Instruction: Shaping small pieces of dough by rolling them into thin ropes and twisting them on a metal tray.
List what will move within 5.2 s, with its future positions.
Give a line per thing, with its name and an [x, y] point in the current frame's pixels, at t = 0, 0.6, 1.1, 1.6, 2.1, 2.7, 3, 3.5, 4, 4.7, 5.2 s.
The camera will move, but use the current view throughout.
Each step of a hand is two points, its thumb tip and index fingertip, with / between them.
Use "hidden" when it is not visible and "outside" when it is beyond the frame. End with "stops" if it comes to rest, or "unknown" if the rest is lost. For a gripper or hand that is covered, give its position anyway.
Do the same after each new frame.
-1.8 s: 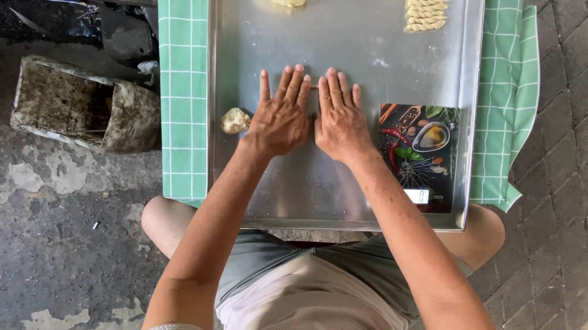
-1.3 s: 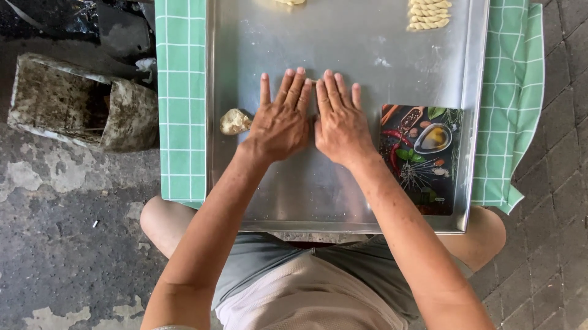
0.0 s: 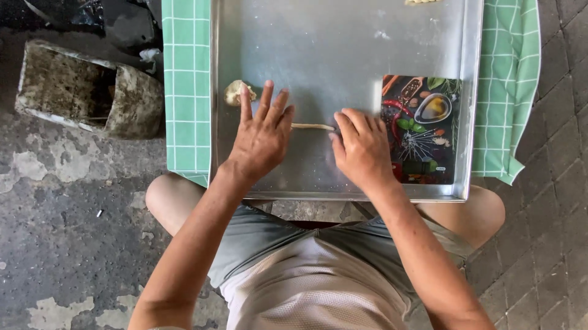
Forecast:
thin dough rope: [308, 126] [311, 122] [313, 114] [314, 108] [313, 103] [310, 95] [311, 92] [310, 85] [312, 76] [317, 61] [312, 86]
left hand: [288, 124]/[291, 111] [305, 163]/[309, 124] [308, 144]/[304, 106] [307, 129]/[303, 87] [311, 109]/[302, 64] [309, 139]/[311, 101] [309, 131]/[307, 92] [308, 116]/[304, 77] [307, 96]/[300, 55] [310, 57]/[300, 19] [304, 112]/[301, 70]
right hand: [332, 134]/[335, 116] [323, 166]/[318, 123] [320, 147]/[326, 107] [320, 129]/[333, 92] [314, 115]/[338, 74] [318, 141]/[314, 100] [319, 137]/[317, 94] [314, 117]/[323, 78] [314, 98]/[331, 59] [312, 66]/[335, 23] [309, 122]/[332, 77]

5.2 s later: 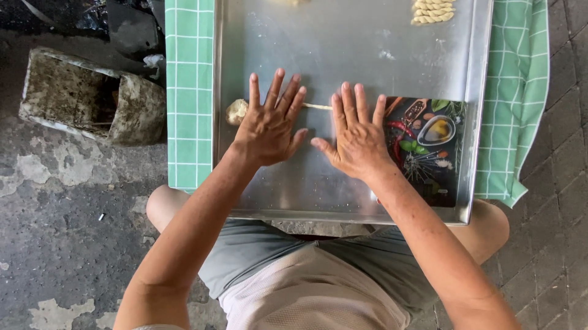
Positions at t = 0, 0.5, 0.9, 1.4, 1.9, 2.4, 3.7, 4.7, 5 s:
thin dough rope: [315, 106] [311, 129] [312, 127] [313, 115] [314, 99] [316, 90] [313, 122] [310, 121] [307, 135]
left hand: [307, 131]/[304, 89] [289, 191]/[280, 150] [312, 169]/[311, 131] [311, 150]/[310, 112] [313, 126]/[313, 89] [315, 101]/[311, 64] [297, 146]/[304, 111] [306, 148]/[303, 110] [301, 177]/[298, 136]
right hand: [312, 141]/[336, 96] [323, 191]/[340, 152] [317, 169]/[316, 133] [322, 151]/[320, 111] [322, 128]/[326, 88] [318, 109]/[332, 70] [304, 170]/[316, 133] [310, 154]/[321, 116] [314, 180]/[325, 142]

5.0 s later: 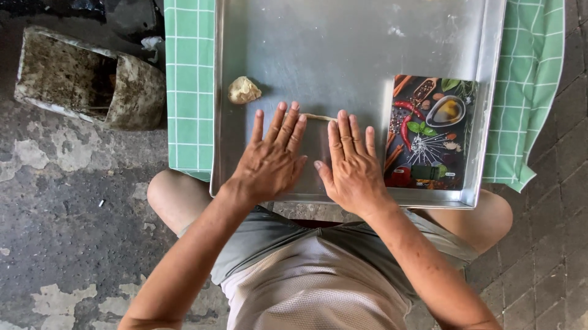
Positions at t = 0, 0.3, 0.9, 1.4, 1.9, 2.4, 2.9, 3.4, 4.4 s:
thin dough rope: [312, 116] [314, 112] [311, 112] [310, 102] [319, 89] [318, 81] [315, 90] [317, 92] [323, 79]
left hand: [305, 160]/[303, 118] [308, 154]/[311, 113] [309, 147]/[313, 108] [306, 140]/[306, 101] [323, 124]/[317, 85] [324, 132]/[315, 86] [337, 142]/[341, 98] [343, 145]/[348, 100] [354, 130]/[359, 89]
right hand: [318, 164]/[331, 124] [318, 156]/[323, 115] [320, 149]/[326, 110] [328, 150]/[336, 111] [477, 46]/[521, 24] [472, 47]/[516, 23] [468, 50]/[514, 23] [464, 49]/[511, 22] [466, 47]/[508, 24]

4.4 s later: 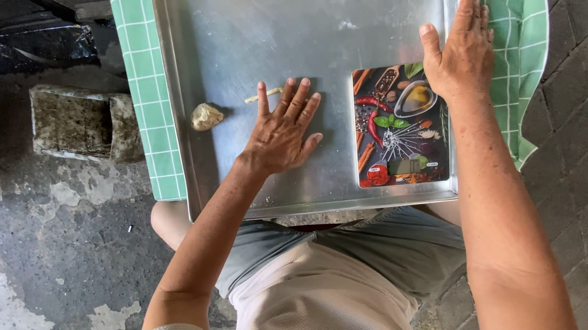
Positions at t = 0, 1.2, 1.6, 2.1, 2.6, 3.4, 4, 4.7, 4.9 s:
thin dough rope: [279, 91] [282, 96] [283, 91] [284, 88] [284, 82] [285, 73] [289, 62] [285, 114] [285, 114]
left hand: [322, 135]/[319, 93] [319, 140]/[313, 103] [321, 131]/[314, 93] [329, 127]/[319, 86] [333, 121]/[322, 77] [341, 105]/[329, 58] [350, 77]/[336, 25] [327, 191]/[316, 136] [298, 175]/[278, 132]

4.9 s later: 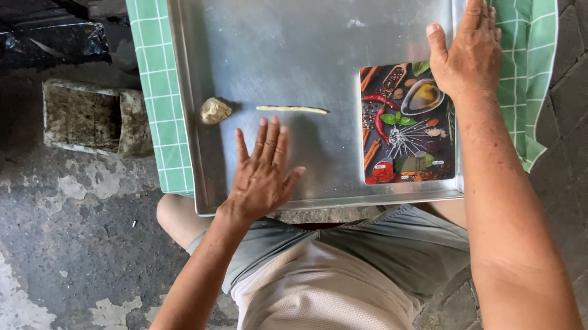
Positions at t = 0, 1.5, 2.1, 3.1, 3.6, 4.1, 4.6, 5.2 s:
thin dough rope: [292, 108] [290, 102] [290, 93] [290, 82] [290, 81] [290, 76] [292, 72] [290, 70]
left hand: [302, 170]/[284, 126] [302, 134]/[284, 94] [303, 119]/[284, 75] [303, 111]/[281, 65] [306, 116]/[291, 77] [309, 109]/[295, 60] [299, 101]/[285, 60] [295, 104]/[278, 63]

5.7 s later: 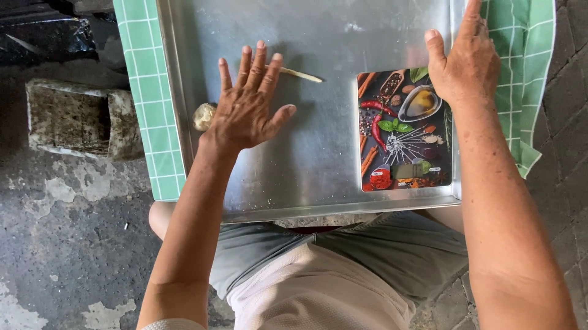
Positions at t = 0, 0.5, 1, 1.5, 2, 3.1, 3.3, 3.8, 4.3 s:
thin dough rope: [285, 70] [286, 68] [284, 63] [288, 60] [286, 57] [291, 45] [287, 57] [282, 66] [287, 59]
left hand: [293, 107]/[277, 53] [291, 103]/[277, 61] [283, 93]/[268, 47] [298, 98]/[289, 54] [295, 93]/[284, 49] [286, 65]/[272, 24] [283, 89]/[265, 44] [283, 103]/[274, 61] [297, 93]/[286, 44]

